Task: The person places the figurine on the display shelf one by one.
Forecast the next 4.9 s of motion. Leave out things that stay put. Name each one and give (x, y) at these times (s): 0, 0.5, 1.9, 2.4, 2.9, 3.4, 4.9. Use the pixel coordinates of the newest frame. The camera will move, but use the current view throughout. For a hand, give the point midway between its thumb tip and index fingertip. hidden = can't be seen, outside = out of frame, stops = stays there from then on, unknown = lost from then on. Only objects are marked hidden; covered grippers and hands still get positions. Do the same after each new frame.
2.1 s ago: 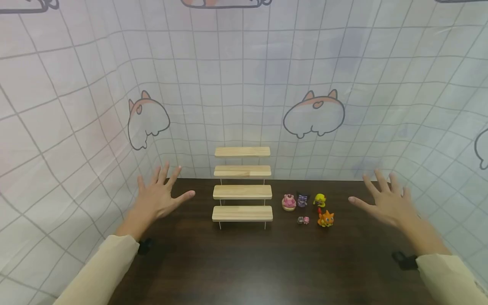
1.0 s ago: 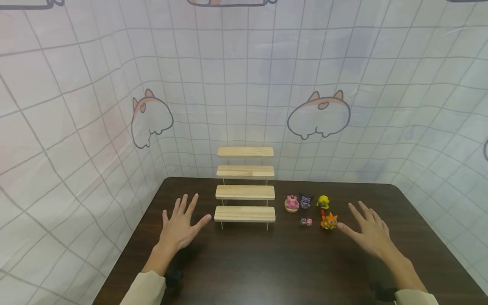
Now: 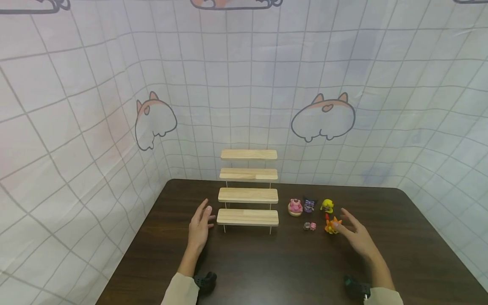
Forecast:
orange spiky-headed figurine: (332, 225) (332, 225) (334, 224) (336, 222) (333, 220) (330, 214) (306, 208)
left hand: (209, 200) (212, 204) (218, 209) stops
right hand: (334, 213) (332, 214) (331, 219) (332, 217) (330, 214) (327, 210) (304, 205)

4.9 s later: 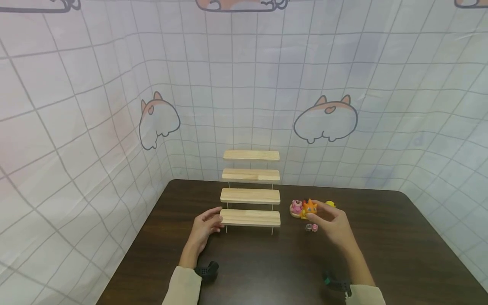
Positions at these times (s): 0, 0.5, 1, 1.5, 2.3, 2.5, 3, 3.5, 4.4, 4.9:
orange spiky-headed figurine: (309, 208) (299, 209) (284, 210) (267, 206) (250, 195) (247, 192) (241, 189) (238, 188) (233, 187) (232, 188)
right hand: (306, 206) (296, 207) (282, 208) (265, 204) (248, 191) (245, 189) (239, 186) (236, 185) (232, 185) (230, 186)

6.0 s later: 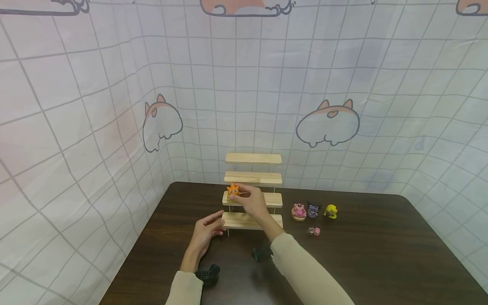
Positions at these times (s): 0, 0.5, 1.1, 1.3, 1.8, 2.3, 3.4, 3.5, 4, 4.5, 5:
right hand: (231, 188) (234, 189) (233, 190) (234, 190) (254, 198) (289, 209) (319, 215) (318, 216) (315, 223) (312, 226) (311, 227)

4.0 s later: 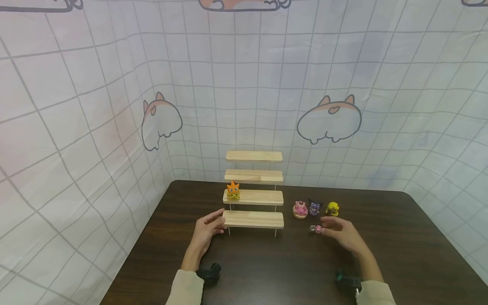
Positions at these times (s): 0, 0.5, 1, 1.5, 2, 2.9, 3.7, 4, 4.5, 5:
tiny pink figurine: (318, 229) (318, 229) (319, 229) (319, 229) (321, 227) (323, 220) (321, 212) (321, 207) (313, 207) (301, 209)
right hand: (316, 221) (314, 224) (313, 225) (313, 225) (314, 222) (317, 215) (315, 207) (315, 203) (307, 203) (297, 205)

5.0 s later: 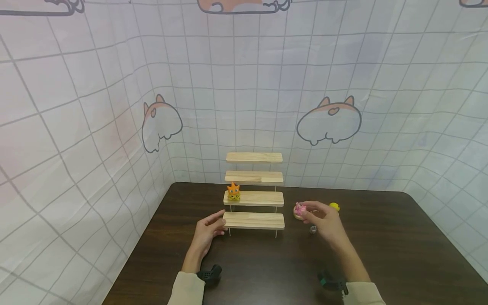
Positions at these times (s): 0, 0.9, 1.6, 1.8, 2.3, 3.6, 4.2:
tiny pink figurine: (302, 209) (283, 217) (268, 215) (264, 211) (261, 201) (254, 193) (253, 195)
right hand: (298, 206) (279, 214) (264, 212) (260, 209) (257, 198) (251, 190) (250, 191)

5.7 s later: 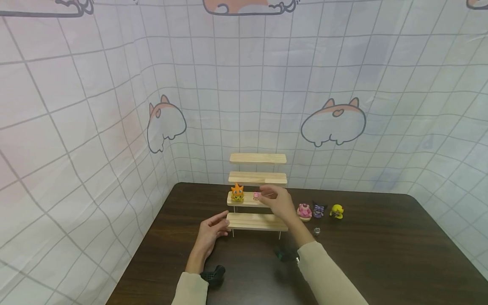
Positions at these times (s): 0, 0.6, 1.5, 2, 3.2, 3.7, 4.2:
right hand: (258, 191) (283, 204) (319, 208) (320, 213) (313, 226) stops

